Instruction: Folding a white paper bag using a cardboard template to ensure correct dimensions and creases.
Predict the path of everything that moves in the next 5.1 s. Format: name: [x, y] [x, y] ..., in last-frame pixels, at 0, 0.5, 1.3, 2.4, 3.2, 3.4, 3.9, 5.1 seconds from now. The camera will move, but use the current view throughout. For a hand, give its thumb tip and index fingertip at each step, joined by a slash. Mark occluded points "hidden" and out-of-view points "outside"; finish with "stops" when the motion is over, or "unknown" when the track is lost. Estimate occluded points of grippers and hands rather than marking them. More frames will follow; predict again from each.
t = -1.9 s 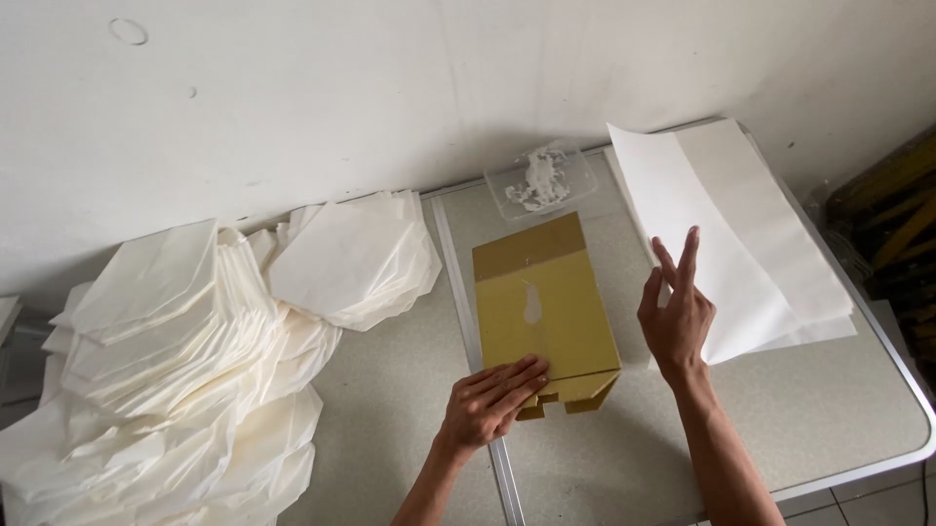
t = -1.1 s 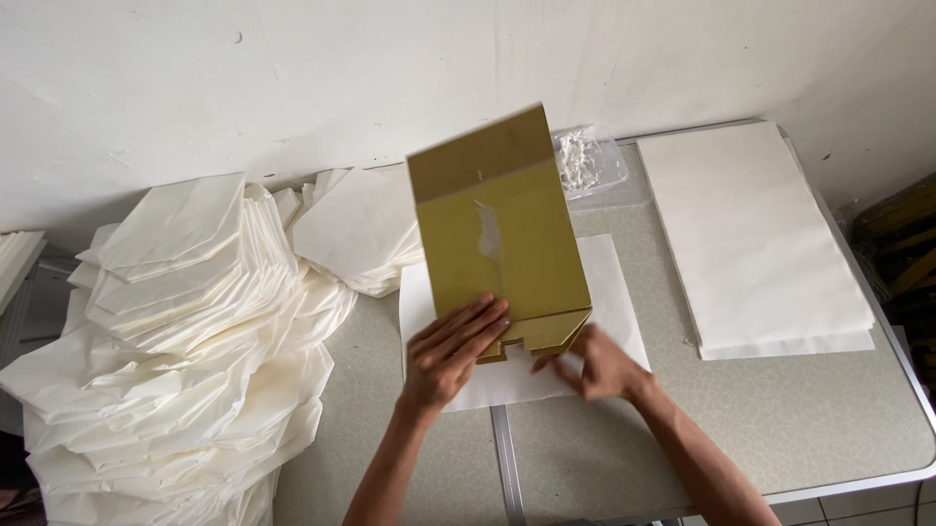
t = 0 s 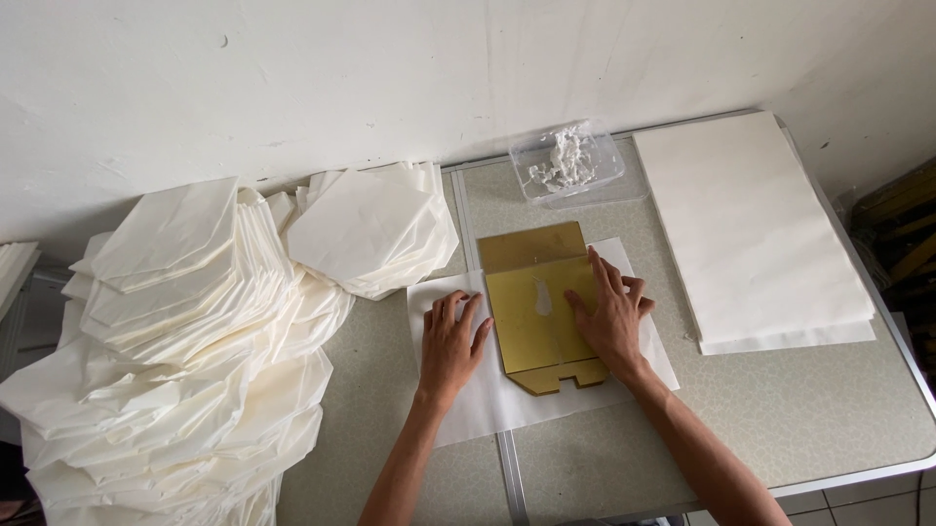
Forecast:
left hand: [491, 321]/[480, 298] [493, 319]/[484, 286] [510, 334]/[489, 295] [503, 335]/[490, 300] [497, 332]/[488, 302] [496, 333]/[488, 301] [519, 355]/[487, 300] [526, 350]/[522, 312]
right hand: [570, 297]/[591, 252] [570, 298]/[595, 247] [577, 308]/[594, 262] [586, 303]/[615, 253] [594, 300]/[606, 260] [610, 290]/[628, 253] [609, 302]/[632, 239] [564, 321]/[574, 271]

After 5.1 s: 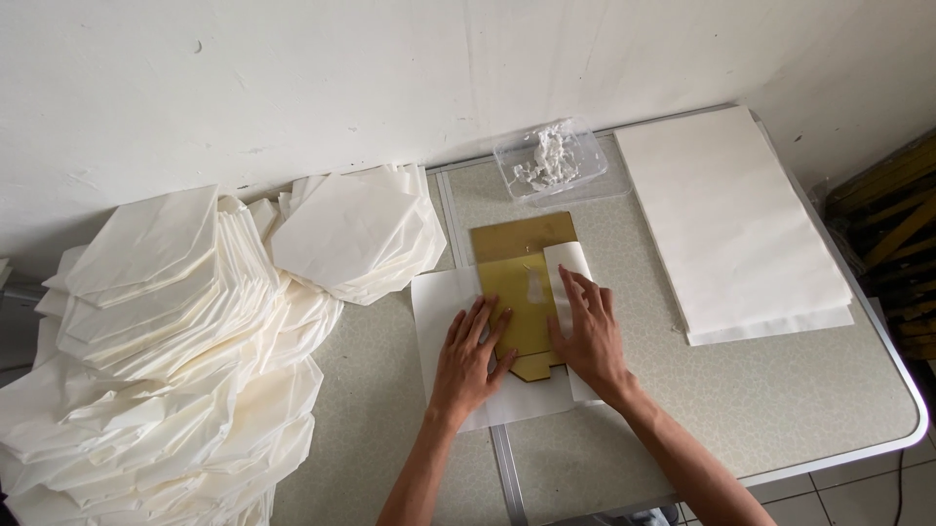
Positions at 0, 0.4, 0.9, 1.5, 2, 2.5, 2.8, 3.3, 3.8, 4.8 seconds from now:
white paper sheet: [515, 336] [513, 336] [527, 330] [537, 328] [537, 329] [537, 329] [537, 330] [513, 335] stops
left hand: [516, 348]/[510, 310] [517, 351]/[508, 310] [510, 350]/[504, 309] [506, 352]/[500, 311] [545, 380]/[517, 305] [537, 379]/[522, 313] [537, 379]/[521, 312] [540, 380]/[524, 310] [544, 403]/[522, 311] [553, 272]/[561, 262]
right hand: [552, 318]/[560, 267] [545, 318]/[571, 245] [602, 291]/[636, 227] [627, 285]/[652, 232] [621, 284]/[644, 239] [631, 284]/[650, 242] [629, 285]/[649, 241] [551, 303]/[541, 255] [560, 303]/[553, 273] [547, 330]/[573, 250]

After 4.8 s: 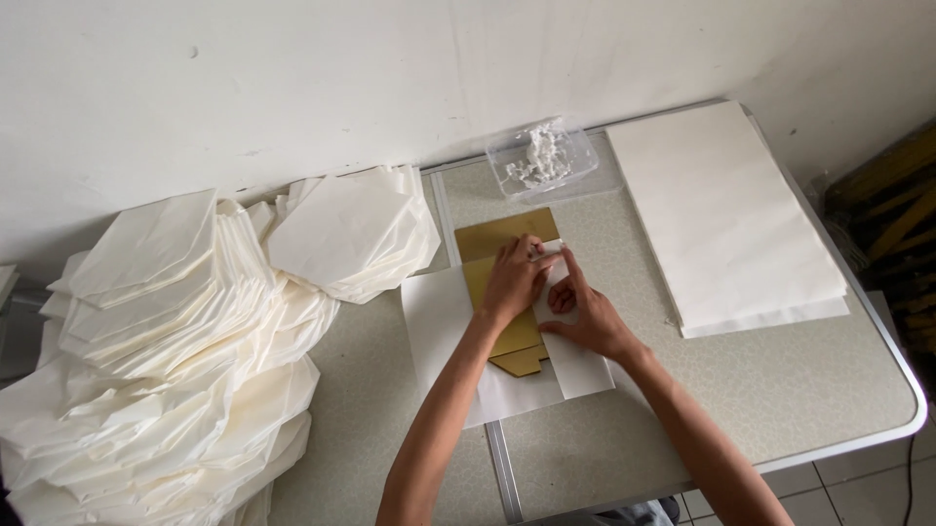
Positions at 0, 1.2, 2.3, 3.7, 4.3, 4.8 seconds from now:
left hand: [549, 271]/[557, 261] [545, 269]/[555, 249] [543, 268]/[555, 249] [556, 361]/[553, 336] [514, 336]/[496, 296] [440, 343]/[409, 317]
right hand: [543, 328]/[567, 248] [585, 326]/[598, 242] [595, 366]/[593, 272] [563, 285]/[541, 257] [544, 301]/[523, 267] [544, 300]/[530, 266]

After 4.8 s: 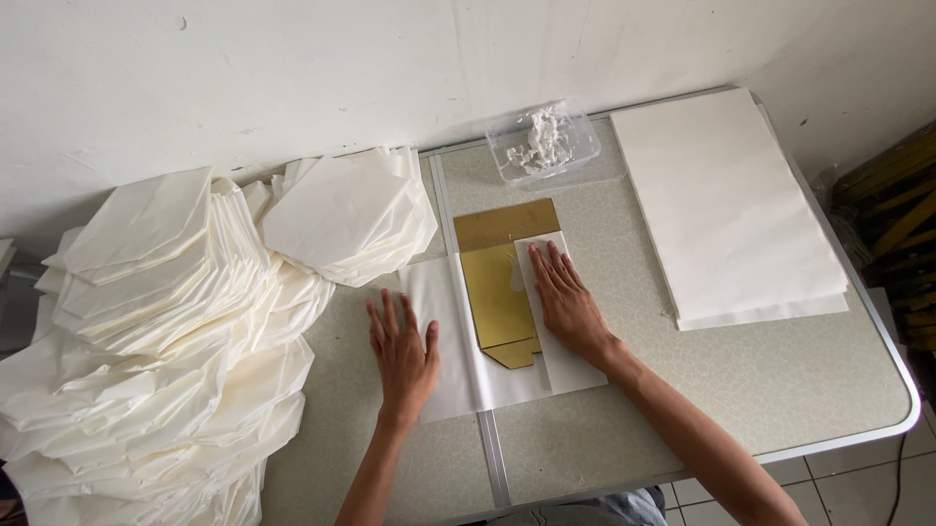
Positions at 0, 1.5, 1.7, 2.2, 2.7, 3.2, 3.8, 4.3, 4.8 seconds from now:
white paper sheet: [500, 326] [532, 316] [532, 315] [524, 321] [500, 323] stops
left hand: [435, 324]/[405, 298] [545, 322]/[519, 265] [552, 326]/[530, 274] [470, 339]/[464, 276] [538, 326]/[522, 277] [476, 317]/[477, 263] [471, 320]/[481, 279] [537, 333]/[546, 303] [538, 331]/[544, 302]
right hand: [541, 285]/[528, 249] [557, 280]/[540, 245] [557, 277]/[543, 243] [560, 279]/[536, 248] [550, 278]/[528, 238] [549, 276]/[529, 246] [547, 276]/[530, 248] [544, 239]/[545, 206] [506, 177]/[542, 126]

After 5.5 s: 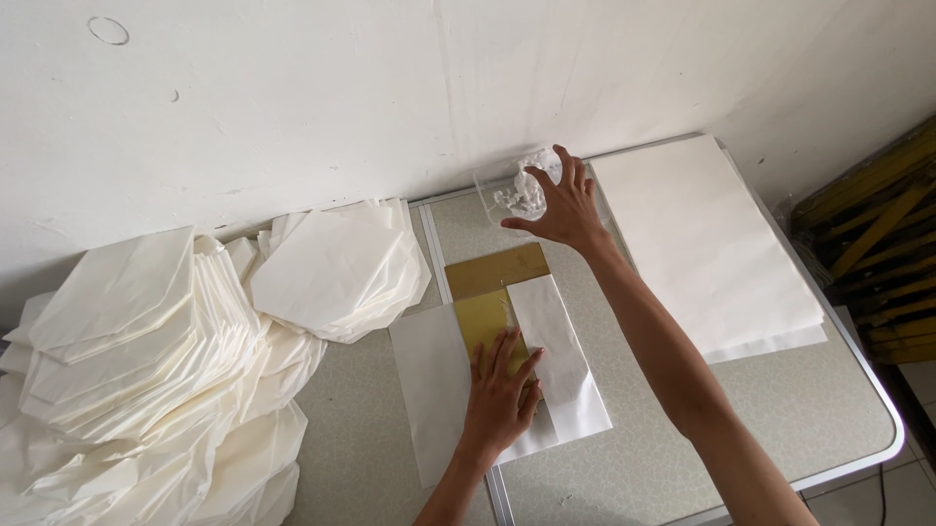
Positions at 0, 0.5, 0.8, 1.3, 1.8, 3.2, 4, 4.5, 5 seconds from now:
left hand: [537, 380]/[541, 351] [555, 381]/[535, 349] [549, 378]/[536, 349] [546, 379]/[538, 353] [544, 381]/[536, 354] [544, 380]/[531, 360] [544, 386]/[522, 336] [545, 386]/[508, 323] [544, 383]/[504, 323]
right hand: [503, 227]/[526, 171] [532, 314]/[522, 299] [531, 317]/[518, 295] [536, 316]/[522, 291] [542, 306]/[526, 269] [529, 308]/[512, 279] [562, 347]/[535, 344] [562, 345]/[530, 315] [556, 329]/[524, 299]

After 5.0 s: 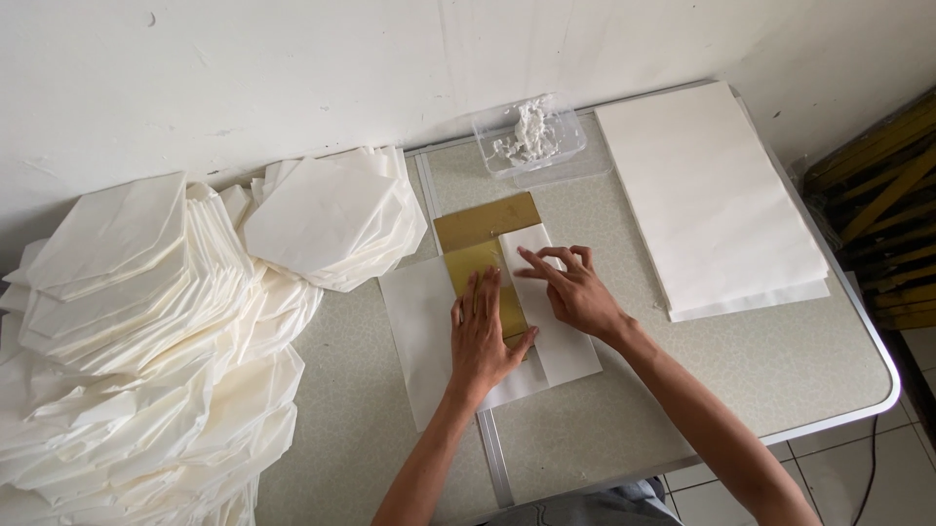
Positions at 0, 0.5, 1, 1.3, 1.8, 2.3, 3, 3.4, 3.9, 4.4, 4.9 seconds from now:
left hand: [537, 332]/[499, 273] [538, 333]/[500, 273] [538, 333]/[503, 274] [539, 334]/[502, 272] [539, 332]/[523, 286] [553, 347]/[523, 289] [554, 353]/[522, 289] [549, 349]/[519, 283] [539, 351]/[524, 302] [513, 316]/[523, 304] [501, 322]/[521, 306]
right hand: [551, 279]/[519, 247] [549, 293]/[512, 277] [557, 289]/[522, 260] [559, 297]/[530, 289] [557, 299]/[528, 306] [561, 300]/[531, 299] [555, 322]/[525, 309] [568, 305]/[545, 275] [557, 322]/[532, 307] [563, 348]/[532, 336] [568, 355]/[538, 348]

